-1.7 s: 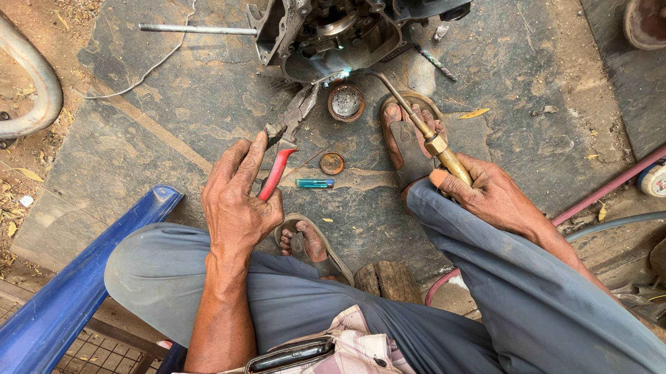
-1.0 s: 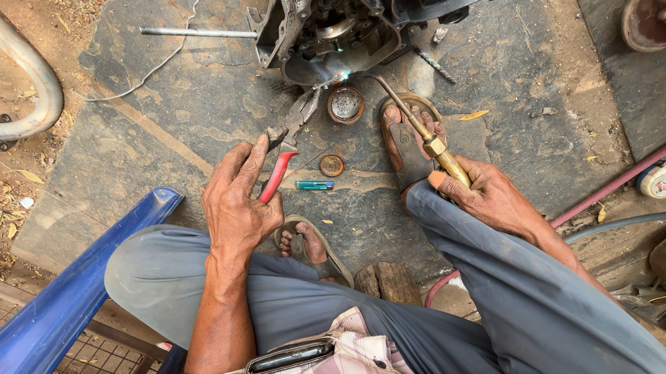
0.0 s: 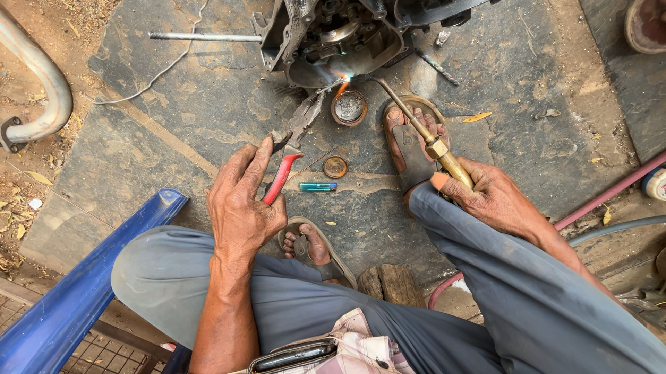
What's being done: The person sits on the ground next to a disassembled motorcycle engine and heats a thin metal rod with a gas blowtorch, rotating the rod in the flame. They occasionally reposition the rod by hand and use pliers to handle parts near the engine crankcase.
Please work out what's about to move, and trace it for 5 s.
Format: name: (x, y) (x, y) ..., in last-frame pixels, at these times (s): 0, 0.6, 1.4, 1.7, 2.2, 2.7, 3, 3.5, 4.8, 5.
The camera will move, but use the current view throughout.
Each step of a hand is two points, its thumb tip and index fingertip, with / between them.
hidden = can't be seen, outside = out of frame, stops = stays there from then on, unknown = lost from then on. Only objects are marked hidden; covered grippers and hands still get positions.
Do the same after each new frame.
brass gas blowtorch: (433, 144) (432, 144) (430, 145) (430, 144) (426, 144) (426, 145) (424, 144) (421, 145) (468, 131) (471, 129)
right hand: (437, 182)/(439, 184) (435, 182)/(440, 187) (435, 182)/(442, 189) (436, 181)/(439, 187) (432, 181)/(446, 193) (431, 181)/(443, 193) (431, 180)/(445, 192) (427, 182)/(438, 190) (458, 161)/(463, 170) (460, 158)/(461, 168)

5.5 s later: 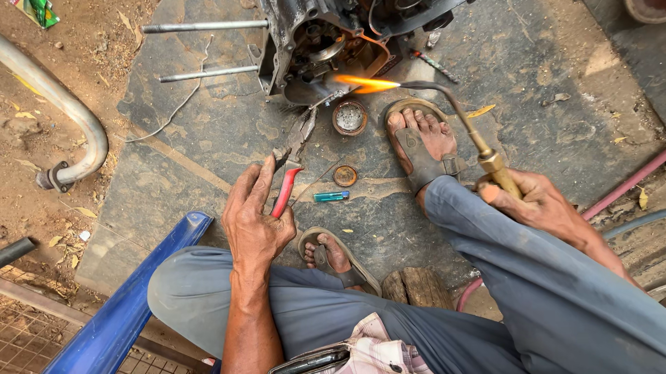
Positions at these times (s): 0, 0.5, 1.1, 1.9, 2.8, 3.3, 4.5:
brass gas blowtorch: (486, 154) (430, 144) (426, 145) (425, 145) (426, 145) (427, 145) (439, 145)
right hand: (487, 192)/(480, 194) (437, 179)/(450, 188) (437, 181)/(437, 183) (435, 179)/(444, 190) (437, 179)/(440, 185) (438, 179)/(441, 184) (441, 178)/(454, 188)

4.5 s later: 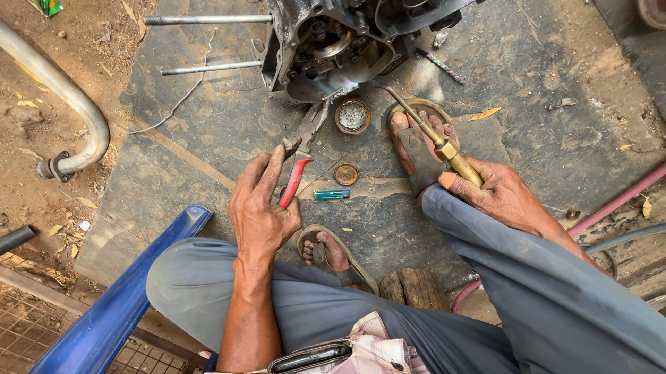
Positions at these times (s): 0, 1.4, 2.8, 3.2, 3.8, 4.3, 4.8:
brass gas blowtorch: (442, 146) (435, 147) (439, 145) (463, 148) (535, 147) (514, 144) (502, 127)
red-handled pliers: (303, 151) (306, 150) (306, 152) (294, 163) (206, 156) (200, 144) (200, 144)
short silver filler stick: (333, 96) (336, 96) (340, 97) (334, 106) (249, 117) stops
long thin metal rod: (317, 178) (317, 178) (317, 178) (317, 178) (317, 178) (311, 178) (337, 160)
left hand: (287, 195)/(279, 146) (290, 192)/(284, 144) (292, 193)/(285, 148) (273, 208)/(270, 159) (207, 177)/(196, 152) (307, 185)/(306, 179) (317, 197)/(329, 172)
right hand: (443, 180)/(456, 190) (439, 181)/(454, 192) (442, 179)/(448, 186) (463, 184)/(463, 174) (527, 193)/(519, 189) (513, 190)/(508, 186) (508, 186)/(509, 168)

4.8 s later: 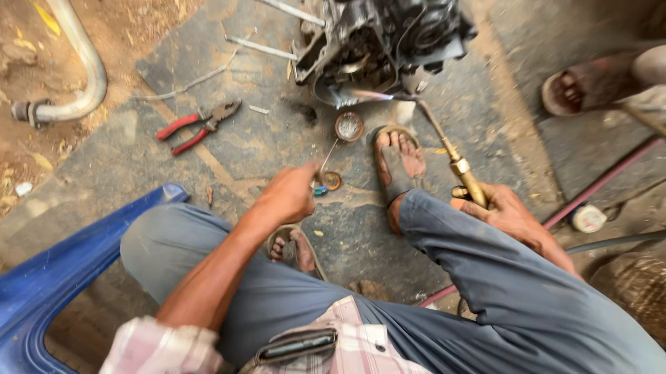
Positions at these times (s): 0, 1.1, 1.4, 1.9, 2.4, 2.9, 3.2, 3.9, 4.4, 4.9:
brass gas blowtorch: (457, 161) (427, 175) (424, 179) (426, 180) (451, 175) (448, 171) (439, 168) (421, 165) stops
long thin metal rod: (324, 165) (280, 140) (280, 142) (280, 143) (324, 151) (327, 150) (295, 143) (299, 124) stops
left hand: (304, 190)/(318, 171) (269, 138)/(262, 138) (272, 138)/(265, 139) (273, 138)/(266, 139) (333, 144)/(331, 145) (337, 144)/(334, 140) (301, 141)/(290, 135) (303, 123)/(297, 117) (301, 122)/(295, 116) (297, 121)/(292, 115)
right hand: (459, 206)/(459, 195) (432, 206)/(430, 204) (431, 208)/(429, 210) (432, 207)/(430, 210) (448, 202)/(449, 208) (445, 200)/(445, 203) (437, 196)/(441, 198) (421, 191)/(422, 189) (420, 192)/(419, 184) (419, 194)/(422, 193)

